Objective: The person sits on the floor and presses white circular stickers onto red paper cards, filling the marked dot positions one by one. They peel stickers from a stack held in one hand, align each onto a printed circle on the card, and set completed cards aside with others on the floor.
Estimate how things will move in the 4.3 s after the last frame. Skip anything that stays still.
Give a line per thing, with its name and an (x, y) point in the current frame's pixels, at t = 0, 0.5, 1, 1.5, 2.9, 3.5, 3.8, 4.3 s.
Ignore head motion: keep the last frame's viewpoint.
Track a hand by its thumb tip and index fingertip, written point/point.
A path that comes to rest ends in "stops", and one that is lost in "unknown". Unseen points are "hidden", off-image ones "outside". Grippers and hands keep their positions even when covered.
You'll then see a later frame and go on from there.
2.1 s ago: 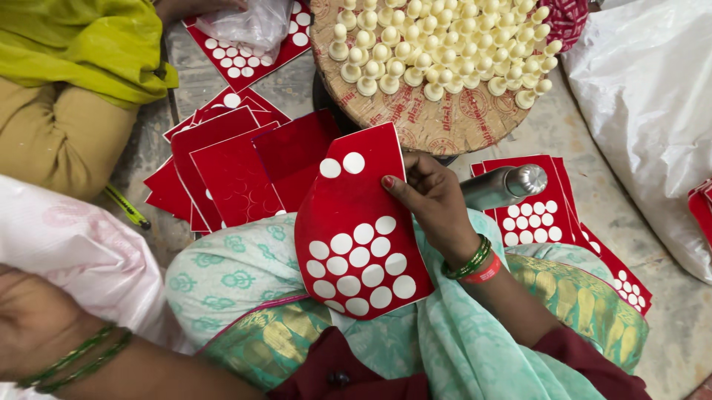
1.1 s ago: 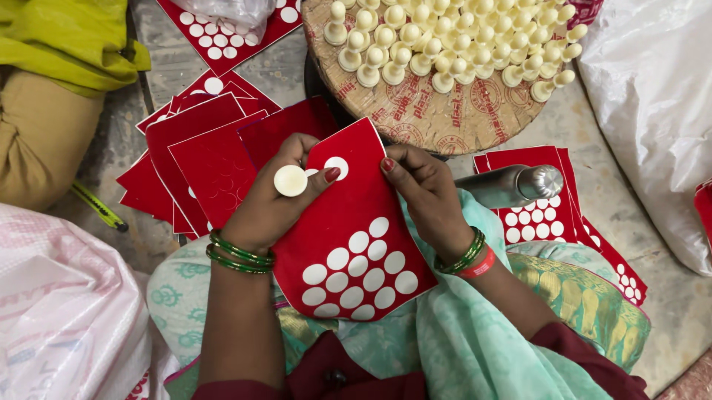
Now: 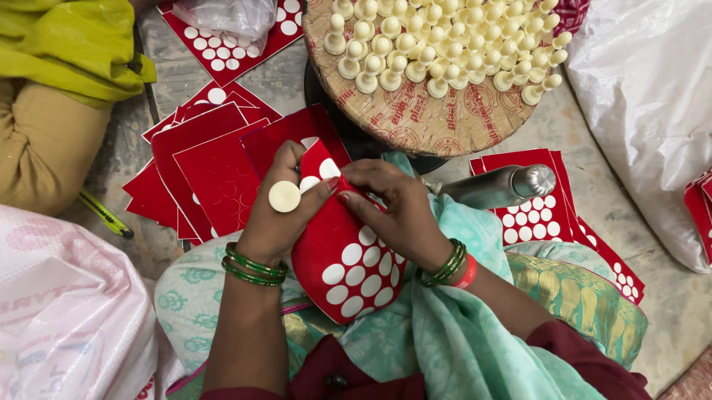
red sticker sheet with white circles: (347, 239) (348, 241) (356, 242) (358, 246) (351, 247) (365, 238) stops
cream chess pawn: (284, 197) (303, 207) (315, 208) (320, 213) (325, 204) (333, 224) (302, 221) hidden
left hand: (333, 183)/(321, 163) (338, 184)/(321, 165) (344, 185)/(327, 163) (352, 191)/(335, 160) (347, 196)/(326, 168) (359, 200)/(343, 179) (349, 183)/(338, 167) outside
right hand: (348, 200)/(341, 181) (351, 200)/(343, 181) (355, 196)/(346, 183) (374, 189)/(365, 185) (347, 250)/(335, 239) (369, 170)/(363, 172) (387, 178)/(378, 171) (405, 168)/(395, 169)

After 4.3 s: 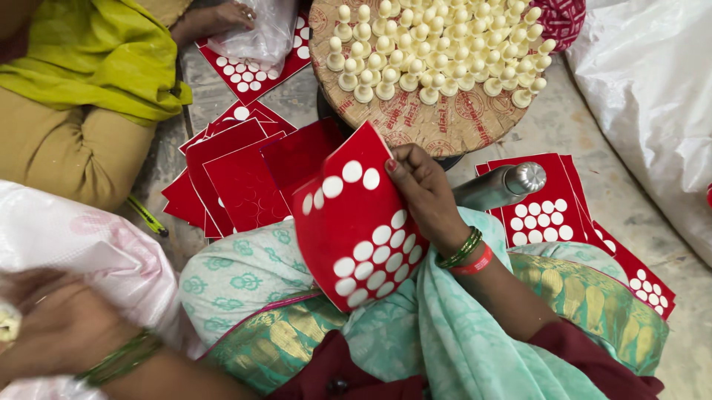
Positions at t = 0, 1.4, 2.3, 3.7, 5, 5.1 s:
red sticker sheet with white circles: (358, 220) (394, 204) (372, 194) (366, 233) (364, 248) (365, 249)
pair of cream chess pawns: hidden hidden (329, 168) (324, 205) stops
left hand: outside (375, 217)/(377, 210) (338, 169)/(353, 157) (355, 203)/(352, 183) (355, 198)/(345, 185) (354, 195)/(343, 180)
right hand: (393, 164)/(385, 166) (438, 92)/(437, 76) (348, 187)/(341, 174) (362, 192)/(350, 160) (369, 198)/(361, 180) (370, 198)/(362, 182)

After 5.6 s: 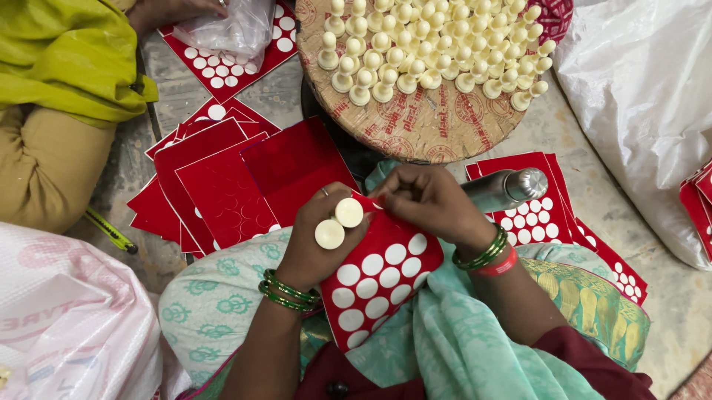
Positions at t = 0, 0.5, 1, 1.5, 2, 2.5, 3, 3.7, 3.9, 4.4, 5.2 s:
red sticker sheet with white circles: (375, 267) (369, 266) (369, 266) (369, 266) (369, 267) (374, 264) (381, 268) (382, 260) (371, 251) (376, 267) (387, 251)
pair of cream chess pawns: (339, 223) (338, 219) (338, 219) (339, 222) (338, 222) (342, 237) (340, 240) (334, 226) (320, 221) (323, 235) (350, 233)
left hand: (368, 220)/(359, 205) (359, 228)/(357, 212) (357, 223)/(357, 205) (365, 227)/(365, 211) (357, 229)/(361, 210) (377, 230)/(374, 215) (378, 232)/(360, 225) (368, 228)/(361, 217) (356, 219)/(349, 207) (362, 225)/(354, 212) (358, 222)/(353, 200)
right hand: (387, 199)/(380, 199) (356, 215)/(361, 218) (351, 218)/(360, 222) (361, 216)/(373, 220) (352, 227)/(356, 220) (350, 232)/(350, 218) (368, 180)/(363, 176) (378, 157)/(388, 157) (369, 214)/(366, 186) (382, 227)/(366, 197) (378, 204)/(364, 189)

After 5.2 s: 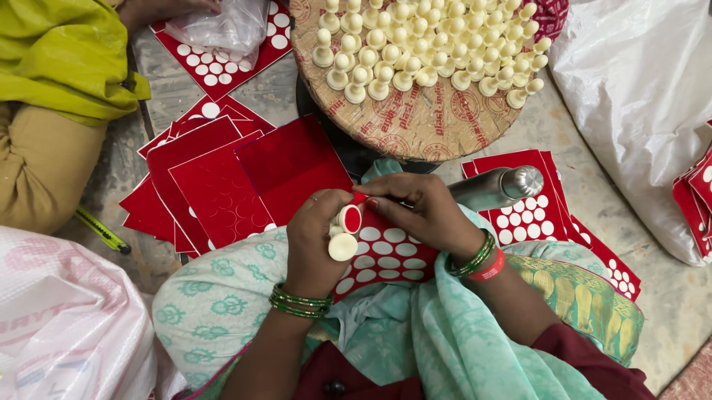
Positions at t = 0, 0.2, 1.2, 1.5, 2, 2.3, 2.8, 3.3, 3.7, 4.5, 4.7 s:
red sticker sheet with white circles: (384, 250) (381, 258) (363, 250) (361, 251) (361, 244) (358, 244) (376, 253) (386, 252) (381, 237) (349, 235) (352, 235)
pair of cream chess pawns: (346, 232) (337, 232) (341, 220) (341, 220) (336, 218) (331, 219) (334, 245) (342, 241) (324, 230) (273, 219) (279, 225)
left hand: (355, 221)/(349, 199) (365, 218)/(353, 211) (353, 223)/(341, 206) (350, 223)/(341, 202) (343, 219)/(338, 202) (345, 221)/(346, 198) (370, 240)/(356, 229) (377, 242)/(375, 215) (369, 233)/(359, 223) (330, 208)/(300, 217) (340, 206)/(310, 219)
right hand: (375, 203)/(360, 188) (381, 205)/(369, 201) (339, 238)/(341, 237) (338, 242)/(339, 238) (357, 277)/(341, 257) (349, 282)/(328, 236) (374, 201)/(363, 191) (418, 159)/(424, 177) (414, 152)/(418, 167) (356, 233)/(344, 173) (360, 233)/(345, 180)

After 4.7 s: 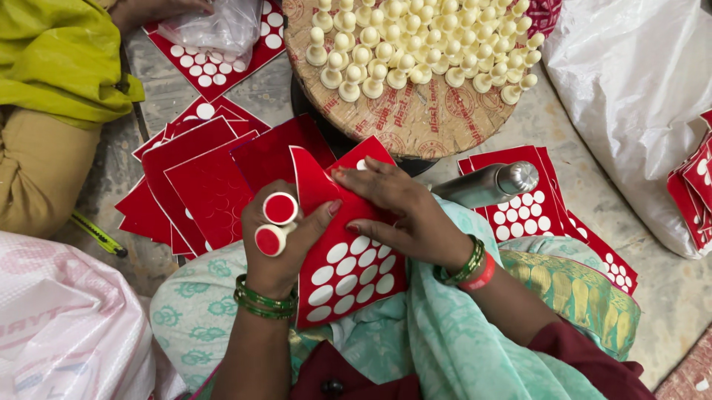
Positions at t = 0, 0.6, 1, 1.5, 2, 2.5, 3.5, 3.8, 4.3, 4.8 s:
red sticker sheet with white circles: (348, 233) (349, 231) (347, 240) (339, 254) (346, 254) (349, 262) (384, 260) (391, 259) (373, 253) (364, 255)
pair of cream chess pawns: (275, 224) (294, 228) (271, 239) (274, 237) (296, 231) outside hidden hidden hidden hidden
handful of cream chess pawns: hidden hidden hidden hidden hidden hidden (382, 72) (346, 111) (330, 284) (334, 232)
left hand: (335, 205)/(305, 218) (341, 212)/(326, 214) (329, 223)/(315, 214) (326, 219)/(308, 221) (338, 217)/(328, 207) outside (400, 80)/(389, 74) (344, 76)/(339, 78) (314, 236)/(318, 237) (327, 206)/(324, 224)
right hand: (356, 230)/(340, 178) (358, 232)/(342, 192) (347, 234)/(355, 198) (345, 226)/(341, 204) (361, 209)/(354, 204) (364, 209)/(361, 200) (395, 231)/(401, 221) (406, 223)/(412, 215) (386, 216)/(390, 210) (355, 212)/(364, 208)

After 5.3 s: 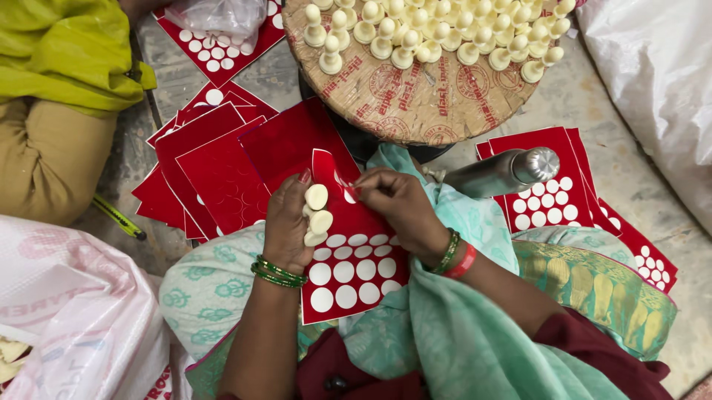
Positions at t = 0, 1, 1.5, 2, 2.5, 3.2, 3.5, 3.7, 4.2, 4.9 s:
red sticker sheet with white circles: (354, 244) (353, 245) (356, 249) (351, 245) (352, 232) (354, 238) (348, 257) (347, 251) (350, 254) (358, 225)
handful of cream chess pawns: (316, 217) (321, 229) (328, 233) (315, 238) (304, 244) (312, 247) (318, 248) (323, 246) (329, 245) (303, 225)
left hand: (304, 175)/(313, 185) (313, 189)/(331, 194) (320, 197)/(334, 202) (311, 196)/(316, 212) (305, 209)/(317, 184) (323, 217)/(331, 219) (328, 218)/(332, 216) (331, 217)/(336, 217) (338, 218)/(338, 212) (297, 189)/(301, 194)
right hand: (361, 190)/(359, 194) (335, 216)/(324, 224) (329, 224)/(319, 199) (350, 183)/(348, 163) (374, 167)/(373, 151) (343, 226)/(333, 191) (340, 228)/(334, 198) (342, 225)/(335, 197) (359, 211)/(356, 207) (346, 212)/(352, 218)

